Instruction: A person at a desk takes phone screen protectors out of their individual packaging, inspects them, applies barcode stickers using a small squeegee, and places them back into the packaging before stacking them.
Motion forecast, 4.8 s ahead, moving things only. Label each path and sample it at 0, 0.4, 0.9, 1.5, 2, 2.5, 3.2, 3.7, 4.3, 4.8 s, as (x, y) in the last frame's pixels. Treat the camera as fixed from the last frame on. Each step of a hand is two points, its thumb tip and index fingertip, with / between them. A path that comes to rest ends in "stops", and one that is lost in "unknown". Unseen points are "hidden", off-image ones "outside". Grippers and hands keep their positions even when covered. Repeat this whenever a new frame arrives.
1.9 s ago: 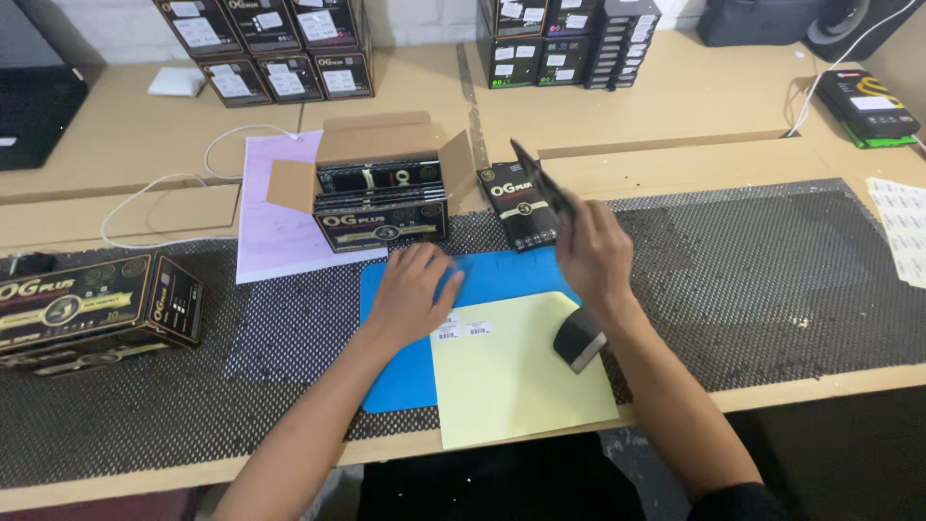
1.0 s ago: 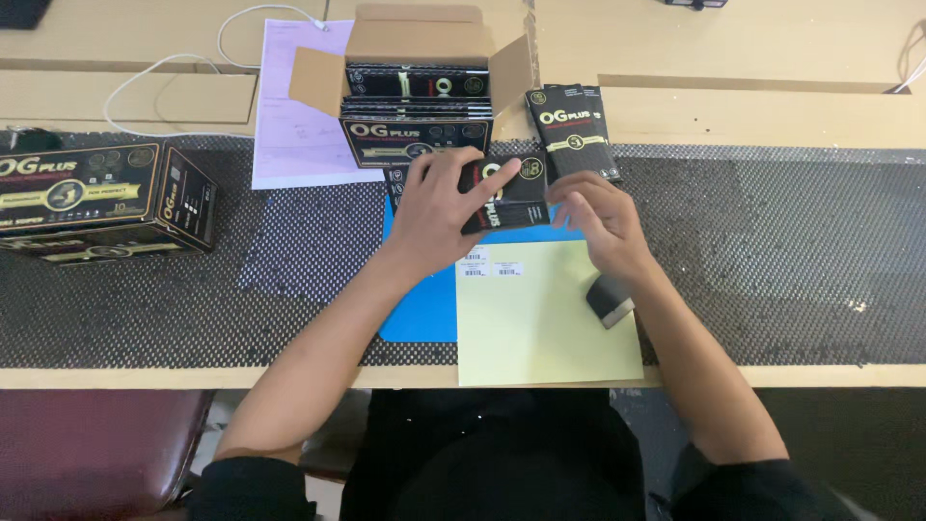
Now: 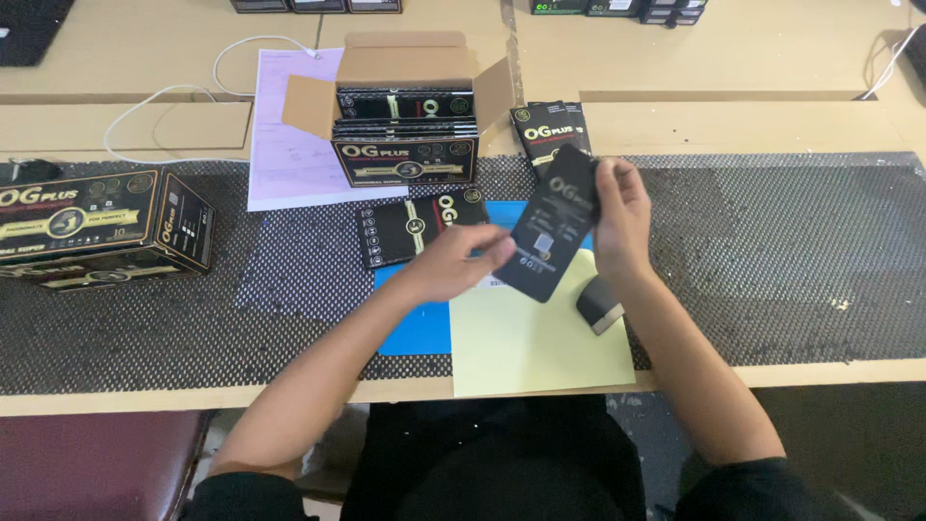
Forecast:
phone screen with printed clear film: (550, 223) (538, 226) (465, 143) (480, 141) (491, 146) (502, 149) (503, 150) (500, 151) (487, 144) (451, 125)
left hand: (514, 245)/(523, 244) (530, 289)/(532, 246) (497, 219)/(459, 183) (507, 243)/(467, 175) (506, 248)/(470, 175) (505, 248)/(477, 182) (501, 244)/(477, 183) (499, 244)/(478, 184) (502, 240)/(471, 177) (487, 223)/(445, 160)
right hand: (602, 162)/(598, 167) (582, 174)/(590, 169) (550, 227)/(559, 225) (660, 186)/(658, 192) (649, 187)/(655, 190) (639, 185)/(645, 188) (633, 186)/(635, 188) (631, 186)/(634, 188) (629, 186)/(632, 189) (546, 244)/(564, 246)

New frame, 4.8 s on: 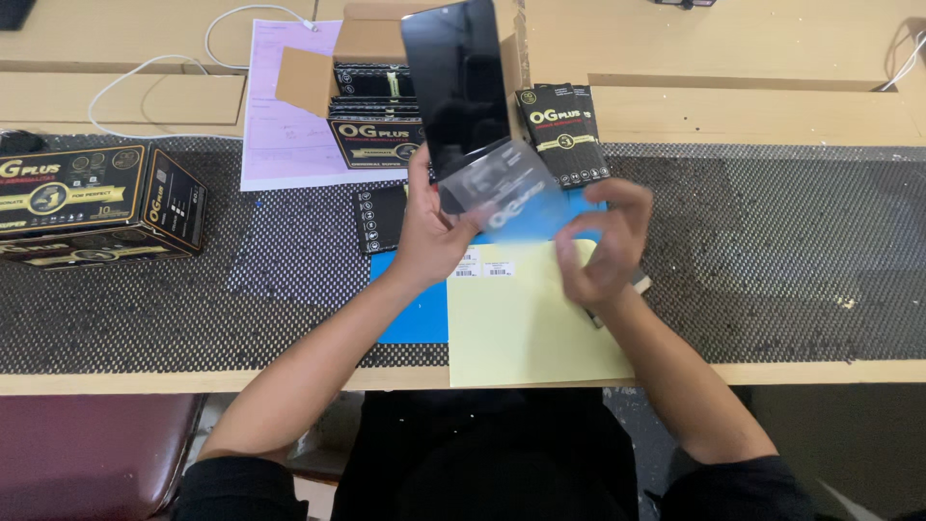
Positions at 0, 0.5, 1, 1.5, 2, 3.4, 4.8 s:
phone screen with printed clear film: (457, 104) (454, 97) (545, 195) (525, 232) (515, 225) (499, 233) (502, 224)
left hand: (492, 210)/(449, 142) (487, 197)/(443, 139) (498, 241)/(511, 194) (474, 217)/(496, 214) (456, 197)/(487, 204) (442, 177)/(467, 188) (443, 176)/(469, 187)
right hand: (554, 235)/(572, 237) (508, 283)/(521, 288) (643, 157)/(642, 165) (617, 170)/(614, 177) (620, 187)/(624, 191) (596, 239)/(605, 229) (604, 208)/(609, 204)

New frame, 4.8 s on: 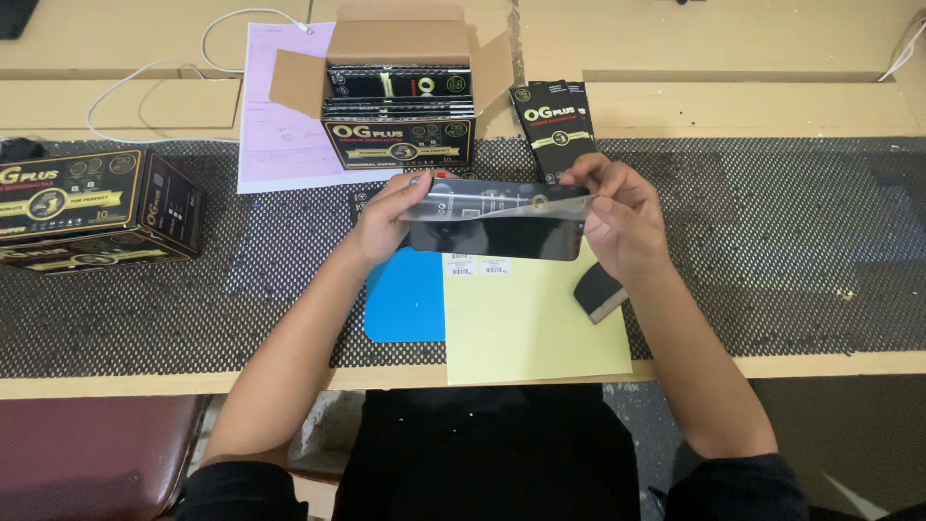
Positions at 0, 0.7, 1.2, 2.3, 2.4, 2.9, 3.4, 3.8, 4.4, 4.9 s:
black OG Plus packaging sleeve: (366, 200) (366, 200) (366, 200) (366, 200) (366, 200) (366, 200) (415, 215) (392, 220) stops
phone screen with printed clear film: (495, 220) (515, 177) (511, 145) (517, 160) (519, 155) (534, 171) (520, 218) (515, 266) (513, 274) (513, 275)
left hand: (435, 173)/(461, 183) (448, 169)/(477, 194) (476, 225)/(475, 182) (487, 226)/(484, 191) (485, 226)/(485, 187) (501, 244)/(498, 190) (475, 249)/(469, 191) (434, 252)/(439, 187) (523, 224)/(522, 202) (522, 222)/(518, 208)
right hand: (596, 202)/(601, 198) (607, 192)/(617, 197) (631, 159)/(631, 163) (656, 141)/(650, 146) (659, 139)/(640, 131) (576, 172)/(558, 160) (553, 205)/(543, 193) (546, 250)/(539, 235) (611, 306)/(599, 263) (610, 310)/(608, 261)

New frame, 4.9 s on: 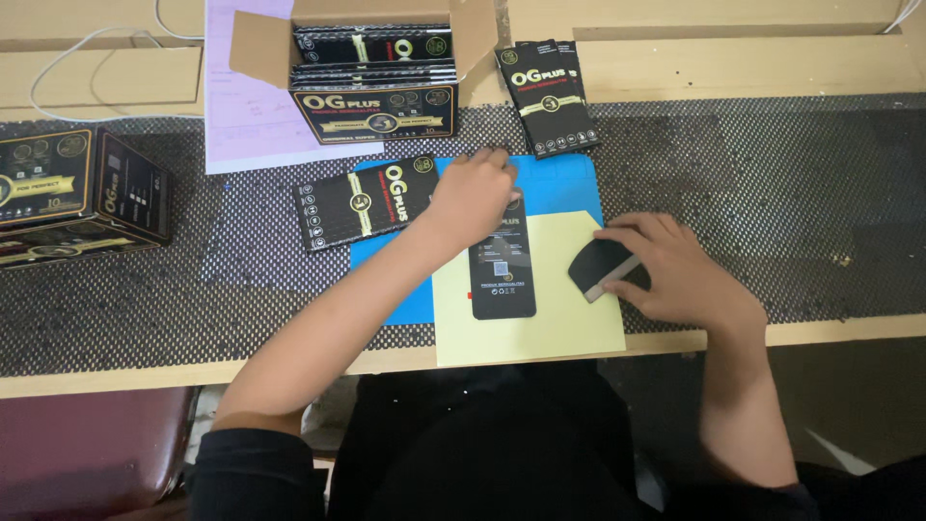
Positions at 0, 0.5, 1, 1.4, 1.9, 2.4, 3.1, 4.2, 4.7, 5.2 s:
small black squeegee with felt edge: (600, 266) (601, 273) (518, 321) (515, 325) (514, 327) (519, 330) (517, 331) (498, 269) (479, 208) (474, 190)
left hand: (509, 196)/(505, 182) (510, 196)/(502, 186) (509, 198)/(506, 181) (506, 189)/(500, 187) (510, 189)/(504, 181) (517, 187)/(509, 178) (525, 190)/(492, 191) (527, 163)/(509, 154) (451, 190)/(444, 197) (454, 195)/(445, 201)
right hand: (601, 287)/(599, 236) (628, 282)/(611, 269) (532, 334)/(506, 323) (534, 340)/(505, 322) (533, 342)/(505, 322) (537, 346)/(508, 324) (537, 350)/(507, 319) (518, 285)/(492, 262) (509, 216)/(491, 213) (509, 187)/(481, 177)

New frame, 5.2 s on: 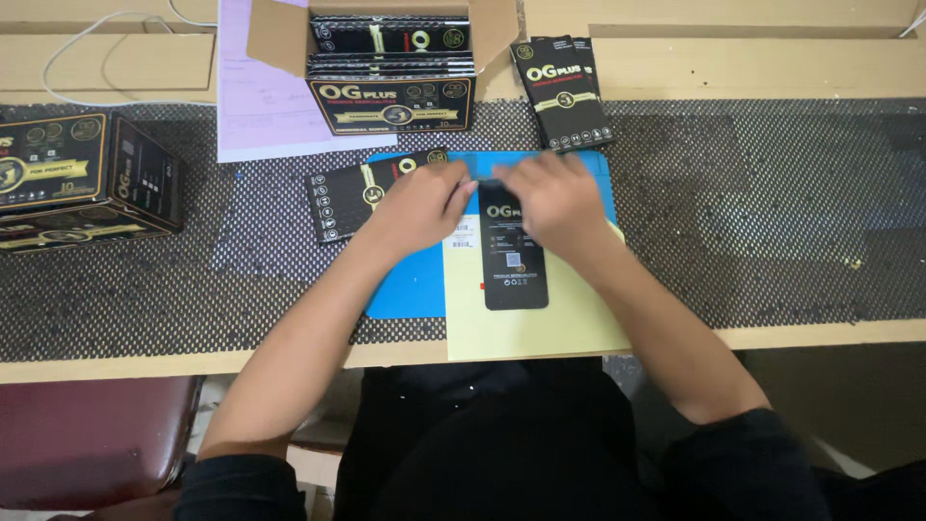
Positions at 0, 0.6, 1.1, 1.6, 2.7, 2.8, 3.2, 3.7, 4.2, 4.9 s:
phone screen with printed clear film: (512, 245) (511, 243) (512, 243) (470, 209) (528, 114) (533, 111) (535, 115) (527, 113) (538, 108) (542, 102)
small black squeegee with felt edge: (499, 181) hidden hidden (584, 190) stops
left hand: (470, 188)/(460, 194) (484, 203)/(470, 203) (485, 204)/(471, 202) (457, 162)/(473, 187) (530, 229)/(531, 238) (522, 224)/(533, 240) (509, 217)/(539, 234) (536, 226)/(534, 234) (505, 213)/(541, 225) (527, 231)/(537, 224)
right hand: (525, 181)/(497, 170) (531, 193)/(549, 191) (517, 202)/(536, 194) (546, 161)/(504, 148) (549, 165)/(535, 172) (555, 160)/(540, 170) (561, 159)/(545, 162) (543, 164)/(530, 172) (556, 157)/(541, 163) (558, 170)/(541, 171)

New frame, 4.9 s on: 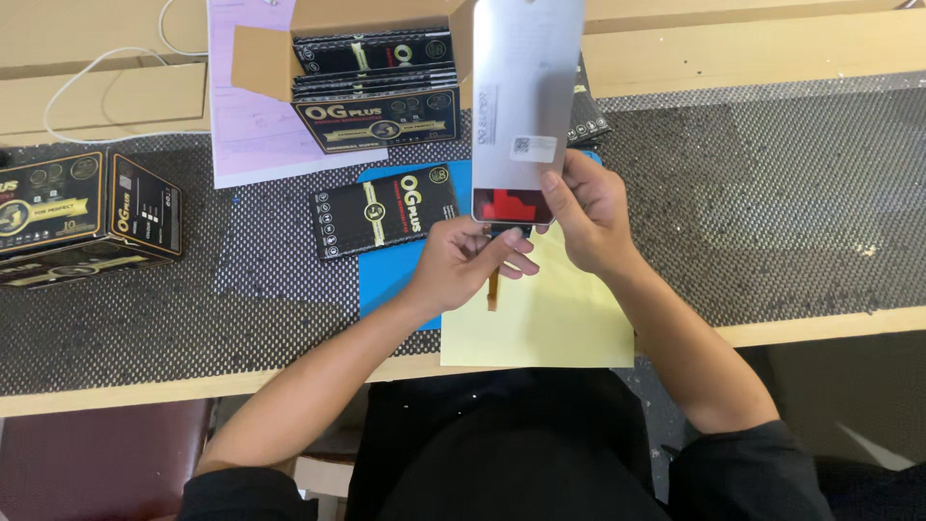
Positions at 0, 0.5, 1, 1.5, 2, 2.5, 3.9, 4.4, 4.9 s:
phone screen with printed clear film: (524, 110) (605, 76) (584, 89) (561, 96) (543, 103) (526, 108) (554, 148) (524, 181) (527, 180)
left hand: (519, 240)/(529, 232) (526, 247)/(543, 221) (538, 304)/(549, 296) (529, 331)/(541, 299) (461, 212)/(465, 184) (513, 226)/(522, 217) (483, 204)/(488, 195) (442, 182)/(456, 186) (445, 181)/(456, 182)
right hand: (546, 177)/(530, 179) (623, 112)/(605, 118) (602, 123)/(596, 144) (581, 132)/(559, 124) (561, 144)/(547, 154) (551, 160)/(535, 167) (593, 142)/(621, 87) (567, 179)/(581, 170) (571, 176)/(585, 168)

